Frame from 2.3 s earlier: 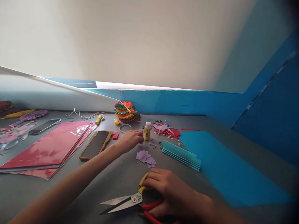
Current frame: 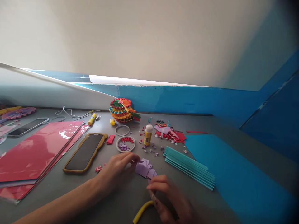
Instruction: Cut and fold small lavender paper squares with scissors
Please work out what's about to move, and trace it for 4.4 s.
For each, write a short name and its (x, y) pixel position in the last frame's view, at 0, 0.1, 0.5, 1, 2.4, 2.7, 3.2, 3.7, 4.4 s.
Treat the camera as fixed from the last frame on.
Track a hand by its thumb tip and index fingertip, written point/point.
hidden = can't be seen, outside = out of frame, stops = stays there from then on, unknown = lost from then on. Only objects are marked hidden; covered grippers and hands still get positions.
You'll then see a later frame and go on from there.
small lavender paper square: (141, 162) (140, 162) (148, 183) (149, 186) (150, 195) stops
left hand: (136, 163)/(141, 162) (137, 163)/(140, 162) (147, 178)/(151, 185) (149, 183)/(152, 189) (151, 193)/(156, 199) (152, 194)/(155, 200) (153, 194)/(156, 201) (154, 193)/(155, 202) (153, 193)/(157, 206)
right hand: (159, 200)/(152, 190) (162, 191)/(156, 175) (160, 188)/(150, 185) (166, 191)/(150, 186) (150, 186)/(154, 201) (151, 188)/(157, 203) (151, 185)/(153, 199) stops

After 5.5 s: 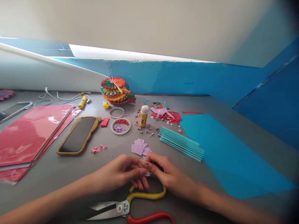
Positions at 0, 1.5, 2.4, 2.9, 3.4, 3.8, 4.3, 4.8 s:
small lavender paper square: (147, 170) (141, 161) (143, 161) (144, 160) (145, 162) (145, 166) (144, 159) (143, 161)
left hand: (148, 169)/(150, 176) (143, 160)/(146, 166) (144, 158)/(144, 166) (144, 159)/(144, 167) (147, 163)/(147, 169) (146, 166)/(149, 171) (145, 159)/(147, 165) (145, 162)/(146, 169)
right hand: (144, 162)/(148, 172) (152, 171)/(143, 165) (155, 170)/(144, 163) (155, 172)/(145, 166) (150, 157)/(150, 164) (149, 162)/(149, 170) (151, 159)/(146, 159) (154, 162)/(145, 164)

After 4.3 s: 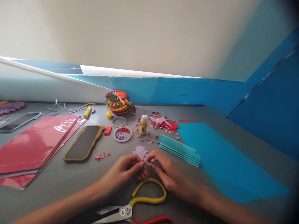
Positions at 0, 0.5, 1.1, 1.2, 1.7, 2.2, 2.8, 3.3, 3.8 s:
left hand: (146, 163)/(148, 170) (146, 166)/(147, 174) (145, 163)/(145, 170) (145, 163)/(144, 171) (145, 160)/(146, 169) (148, 163)/(152, 172) (150, 163)/(153, 181) (149, 167)/(154, 181) (148, 166)/(153, 183)
right hand: (151, 163)/(147, 164) (154, 168)/(146, 169) (154, 176)/(145, 171) (155, 177)/(145, 172) (158, 165)/(147, 157) (152, 163)/(151, 173) (151, 165)/(150, 175) (151, 163)/(152, 176) (151, 167)/(152, 178)

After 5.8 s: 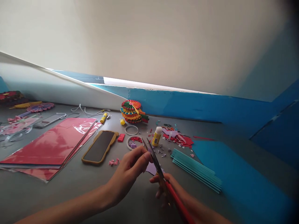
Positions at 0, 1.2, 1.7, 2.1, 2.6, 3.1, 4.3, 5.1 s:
scissors with yellow and red handles: (160, 172) (162, 178) (162, 176) (163, 175) (164, 176) (171, 169) outside outside
small lavender paper square: (150, 153) (155, 159) (154, 156) (152, 156) (151, 154) (148, 151) hidden hidden
left hand: (150, 152)/(152, 164) (156, 160)/(156, 171) (152, 157)/(153, 169) (151, 156)/(152, 167) (150, 153)/(150, 164) (146, 148)/(146, 156) (153, 174)/(155, 170) (148, 163)/(150, 166)
right hand: outside/(156, 181) (159, 194)/(155, 187) (159, 193)/(156, 188) (161, 206)/(161, 190) (163, 193)/(165, 193) (176, 187)/(174, 187) outside/(155, 217) outside/(158, 214)

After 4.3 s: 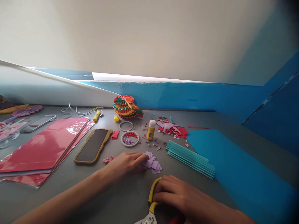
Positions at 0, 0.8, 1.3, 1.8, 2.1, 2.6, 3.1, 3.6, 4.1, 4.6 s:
small lavender paper square: (147, 163) (143, 164) (148, 167) (153, 170) (154, 173) (155, 180) (159, 186) (160, 188) (159, 189) (161, 191)
left hand: (147, 168)/(150, 164) (142, 158)/(145, 160) unknown
right hand: outside/(150, 210) outside/(151, 208) (171, 223)/(154, 212) (163, 177)/(155, 168) (166, 184)/(154, 177) (164, 181)/(155, 178) (160, 182)/(159, 194) (159, 182)/(158, 195) (159, 183)/(158, 196) (162, 181)/(161, 191)

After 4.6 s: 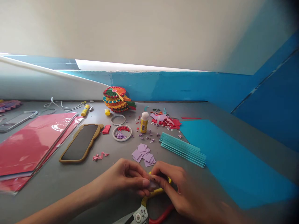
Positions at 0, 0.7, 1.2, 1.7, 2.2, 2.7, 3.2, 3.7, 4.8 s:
small lavender paper square: (153, 184) (148, 168) (145, 169) (148, 165) (149, 167) (155, 180) (154, 182) (150, 175) (147, 170)
left hand: (150, 182)/(151, 183) (147, 167)/(150, 171) (147, 166)/(149, 171) (148, 165)/(153, 162) (149, 170)/(152, 169) (156, 182)/(155, 181) (155, 180)/(153, 182) (151, 173)/(152, 175) (148, 169)/(148, 174)
right hand: (154, 175)/(152, 185) (159, 173)/(147, 170) (162, 185)/(144, 173) (163, 182)/(148, 167) (159, 175)/(150, 167) (155, 172)/(155, 185) (155, 175)/(154, 187) (159, 174)/(151, 177) (159, 185)/(149, 173)

